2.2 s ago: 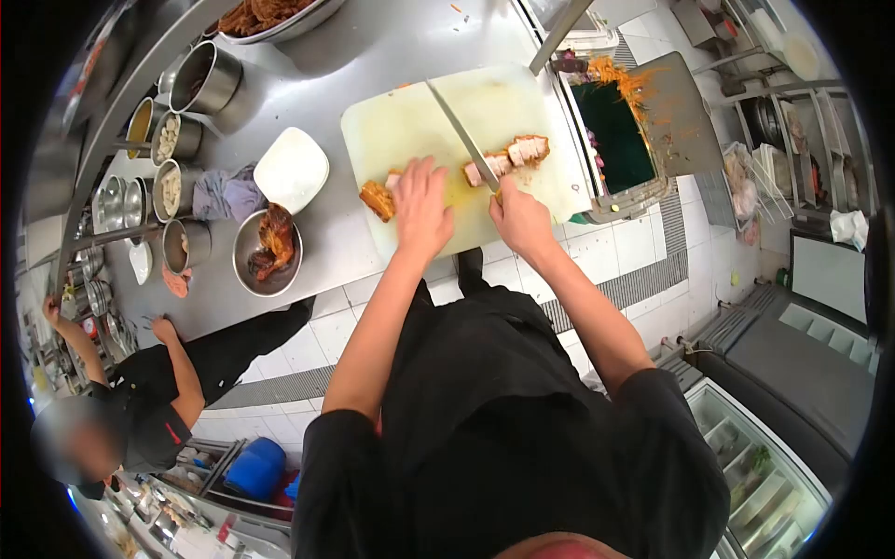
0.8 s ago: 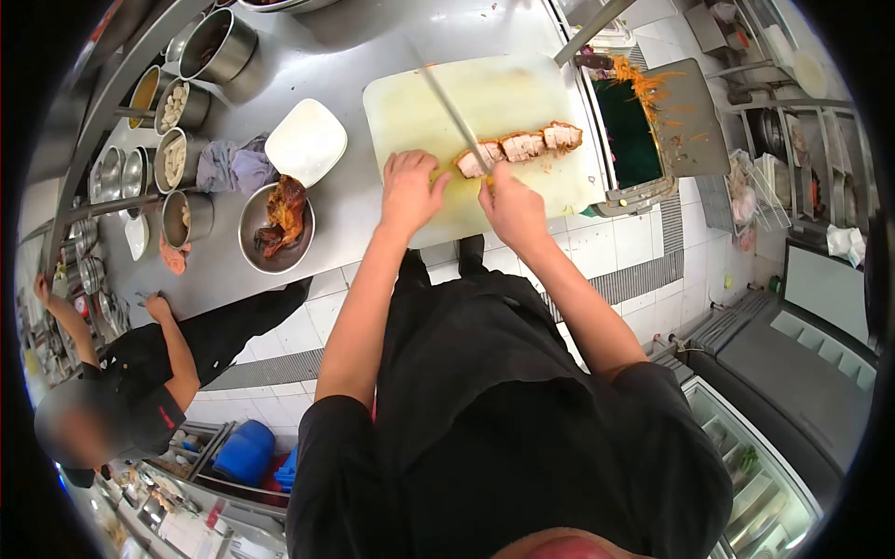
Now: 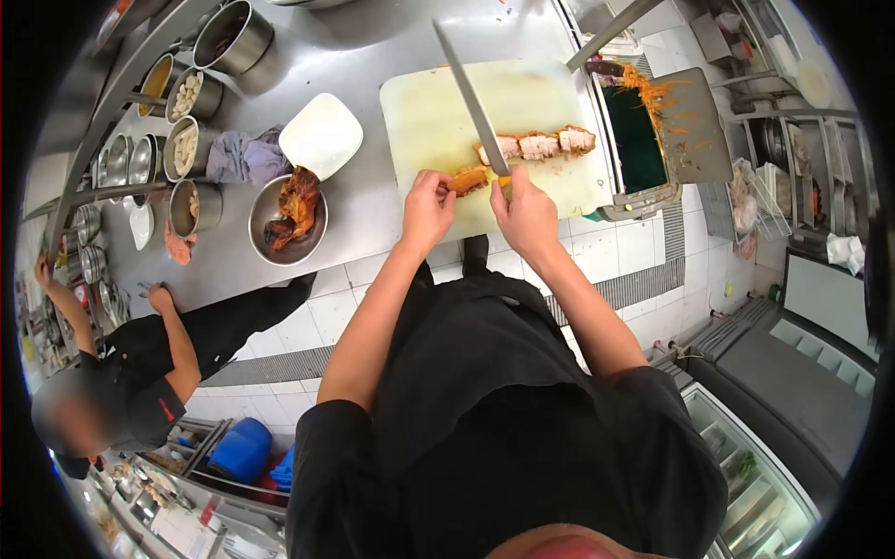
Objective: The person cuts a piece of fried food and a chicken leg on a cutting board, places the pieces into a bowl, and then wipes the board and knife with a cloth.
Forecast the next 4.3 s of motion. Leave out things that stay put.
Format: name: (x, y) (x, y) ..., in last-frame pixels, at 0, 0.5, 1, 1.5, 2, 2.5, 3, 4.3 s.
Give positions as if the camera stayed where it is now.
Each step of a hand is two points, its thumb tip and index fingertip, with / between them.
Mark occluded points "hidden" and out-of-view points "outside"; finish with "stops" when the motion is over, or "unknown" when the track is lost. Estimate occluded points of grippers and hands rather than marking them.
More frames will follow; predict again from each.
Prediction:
yellow-handled knife: (482, 123) (450, 158) (524, 137) (570, 128) (611, 121) stops
golden fried meat piece: (468, 180) (458, 186) (481, 179) (501, 178) (507, 172) (555, 135) (542, 154) (659, 142)
row of fried meat slices: (537, 145) (537, 145) (537, 145) (537, 145) (537, 145) (537, 145) (537, 145) (585, 155)
left hand: (453, 187)/(449, 177) (451, 192)/(445, 182) (446, 194)/(445, 174) (447, 190)/(478, 161) (457, 197)/(485, 165) (481, 151)/(520, 130) (469, 178)/(508, 147) (568, 143)/(606, 124)
right hand: (496, 186)/(509, 185) (474, 197)/(484, 194) (541, 204)/(556, 202) (642, 197)/(654, 184) (470, 207)/(495, 178) (498, 168)/(528, 147) (476, 186)/(512, 166) (579, 143)/(613, 141)

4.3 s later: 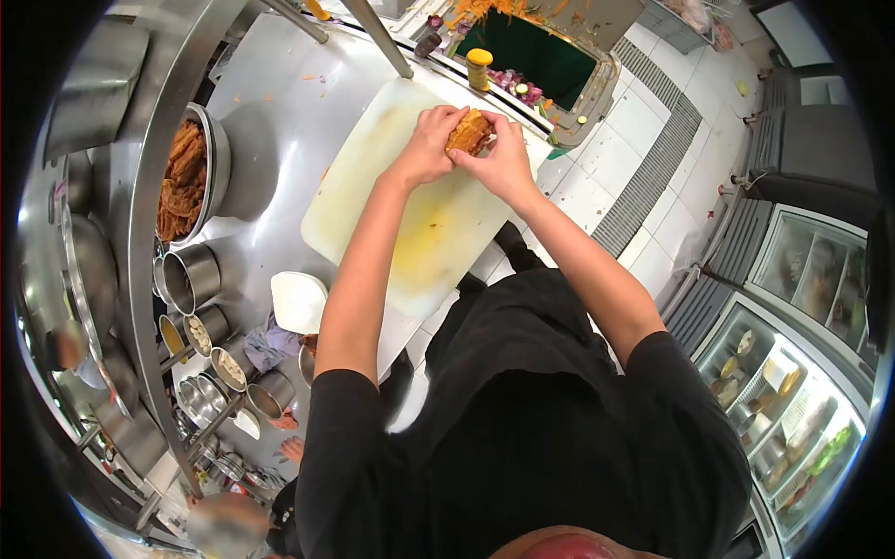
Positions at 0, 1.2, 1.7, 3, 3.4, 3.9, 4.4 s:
yellow-handled knife: (478, 77) (478, 77) (478, 77) (461, 201) (505, 166) (560, 131) (507, 112)
roasted chicken leg: (327, 353) (327, 353) (327, 353) (281, 390) (379, 215) stops
golden fried meat piece: (468, 133) (257, 352) (247, 406) (247, 406) (247, 406) hidden hidden
row of fried meat slices: (480, 143) (303, 309) (289, 329) hidden hidden hidden hidden
left hand: (454, 150)/(466, 102) (296, 324)/(276, 301) (309, 408)/(297, 402) (296, 380)/(250, 395) (383, 268)/(348, 254) (390, 340)/(387, 337) (393, 375)/(391, 374)
right hand: (454, 152)/(485, 111) (319, 308)/(282, 286) (491, 82)/(470, 58) (522, 246)/(516, 215) (547, 220)/(552, 195) (608, 163)/(607, 136) (460, 61)/(450, 33)

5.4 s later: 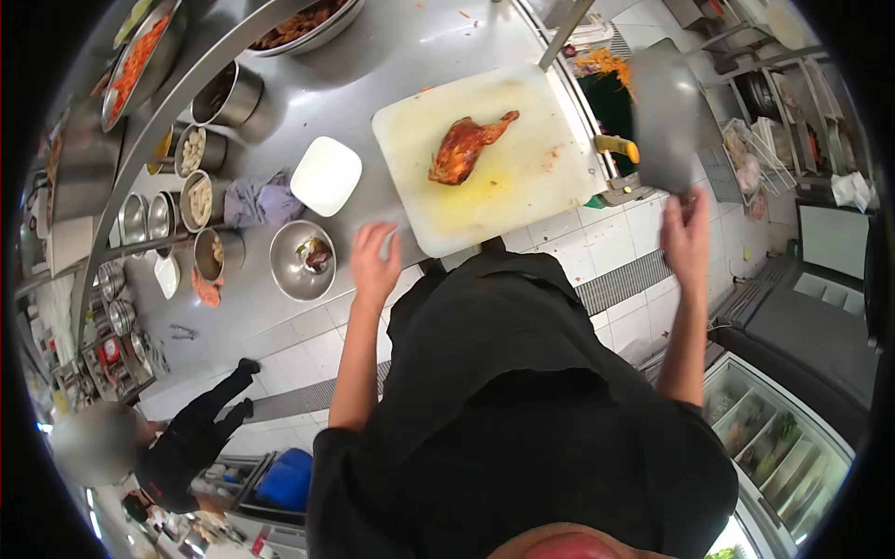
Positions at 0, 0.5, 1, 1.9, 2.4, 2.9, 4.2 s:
steel cleaver: (666, 119) (500, 175) (465, 179) (420, 136) (421, 154) (466, 139) (574, 165)
roasted chicken leg: (463, 147) (452, 147) (459, 141) (461, 136) (463, 141) (493, 130) (517, 156)
left hand: (396, 232)/(396, 223) (441, 187)/(437, 178) (437, 184)/(439, 170) (435, 188)/(435, 177) (436, 191)/(437, 180) (439, 191)/(439, 187) (498, 151)/(517, 111)
right hand: (667, 195)/(674, 181) (542, 215)/(554, 210) (510, 207)/(514, 198) (463, 179)/(469, 174) (477, 186)/(472, 178) (513, 180)/(516, 174) (602, 209)/(604, 208)

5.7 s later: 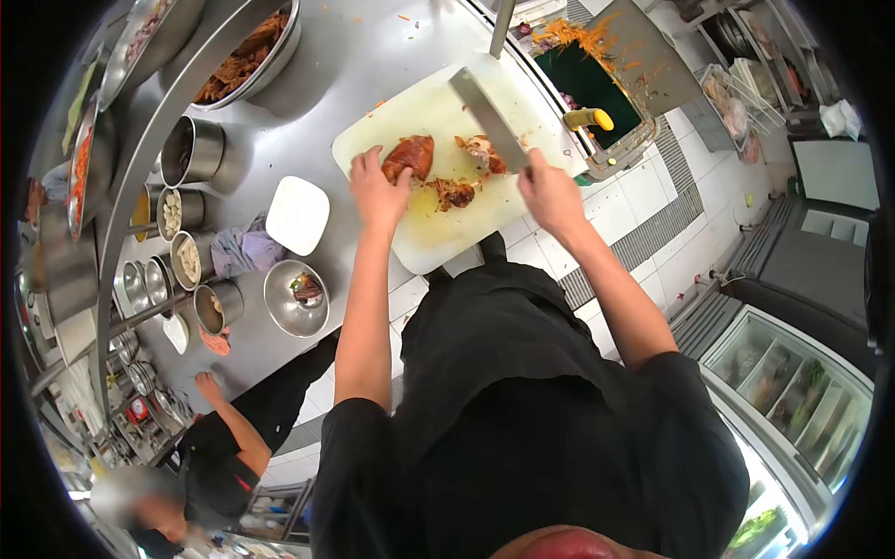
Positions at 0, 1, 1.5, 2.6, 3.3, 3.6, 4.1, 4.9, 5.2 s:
steel cleaver: (489, 120) (489, 125) (476, 137) (526, 126) (488, 141) (483, 142) (579, 144) (558, 179) (517, 204)
left hand: (412, 165)/(393, 151) (488, 168)/(488, 164) (485, 170)/(485, 166) (502, 171)/(494, 140) (493, 177)/(479, 159) (493, 180)/(481, 161) (539, 168)/(527, 147) (542, 158)/(519, 130) (510, 144)/(488, 131)
right hand: (522, 170)/(530, 161) (531, 173)/(538, 170) (523, 174)/(525, 164) (556, 175)/(563, 166) (533, 178)/(529, 169) (530, 180)/(527, 172) (597, 197)/(607, 195) (566, 220)/(564, 218) (513, 221)/(514, 216)

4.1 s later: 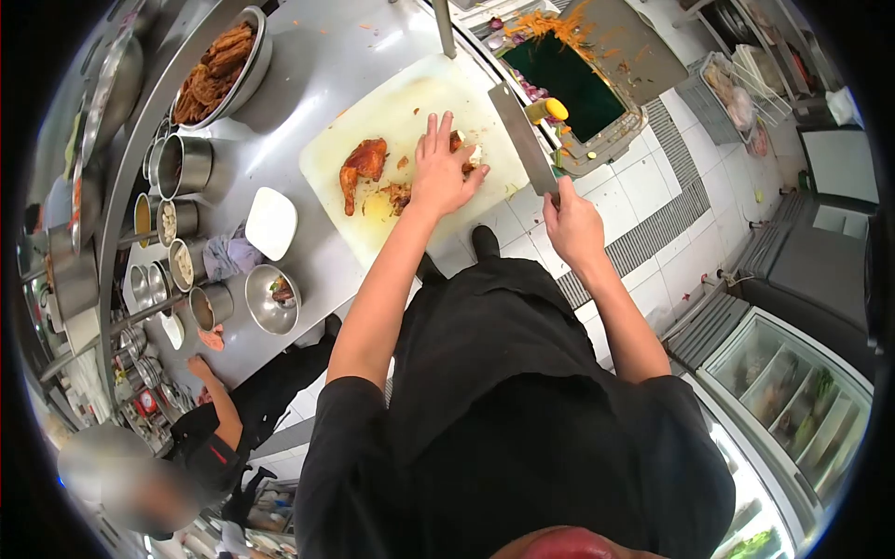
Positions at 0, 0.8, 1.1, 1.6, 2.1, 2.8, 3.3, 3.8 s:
steel cleaver: (522, 137) (514, 177) (467, 205) (375, 147) (472, 130) (468, 102) (437, 90) (419, 110)
roasted chicken leg: (362, 165) (362, 165) (362, 165) (362, 165) (401, 139) (430, 155) (422, 152) (431, 153)
left hand: (485, 167)/(474, 146) (490, 155)/(465, 129) (451, 145)/(427, 134) (274, 194)/(255, 199) (377, 140)/(383, 113) (411, 177)/(417, 154) (400, 164)/(396, 149) (422, 170)/(411, 157)
right hand: (545, 194)/(556, 190) (522, 219)/(522, 217) (462, 223)/(467, 217) (407, 191)/(418, 183) (499, 176)/(510, 164) (497, 150)/(507, 138) (468, 131)/(479, 123) (457, 159)/(466, 148)

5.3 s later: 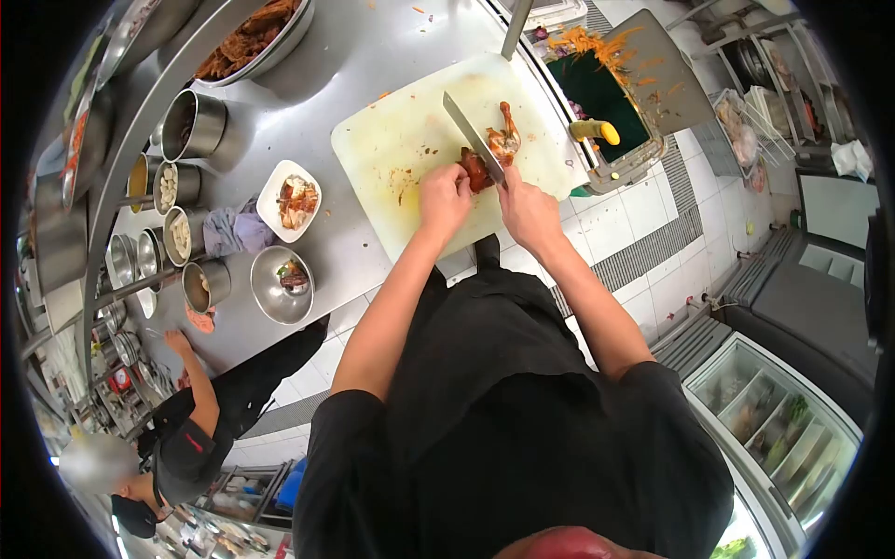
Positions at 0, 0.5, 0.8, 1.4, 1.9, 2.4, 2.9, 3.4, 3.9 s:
steel cleaver: (473, 137) (491, 132) (468, 127) (546, 202) (482, 169) (424, 145) (490, 191) (448, 243) (458, 210)
roasted chicken leg: (498, 147) (501, 157) (501, 157) (499, 172) (468, 143) (292, 195) stops
dark sausage piece: (292, 277) (292, 277) (292, 277) (292, 277) (292, 277) (292, 277) (292, 277) (294, 276) (388, 212)
left hand: (467, 178)/(464, 171) (460, 182)/(456, 164) (431, 194)/(432, 190) (527, 154)/(527, 125) (481, 138)/(463, 118) (301, 174)/(291, 168) (448, 215)/(439, 182) (289, 288)/(281, 270) (375, 223)/(372, 203)
right hand: (502, 183)/(512, 179) (498, 192)/(511, 182) (471, 188)/(484, 178) (546, 243)/(543, 249) (488, 213)/(487, 212) (457, 199)/(470, 192) (522, 234)/(534, 230) (503, 263)/(513, 253) (503, 242)/(512, 233)

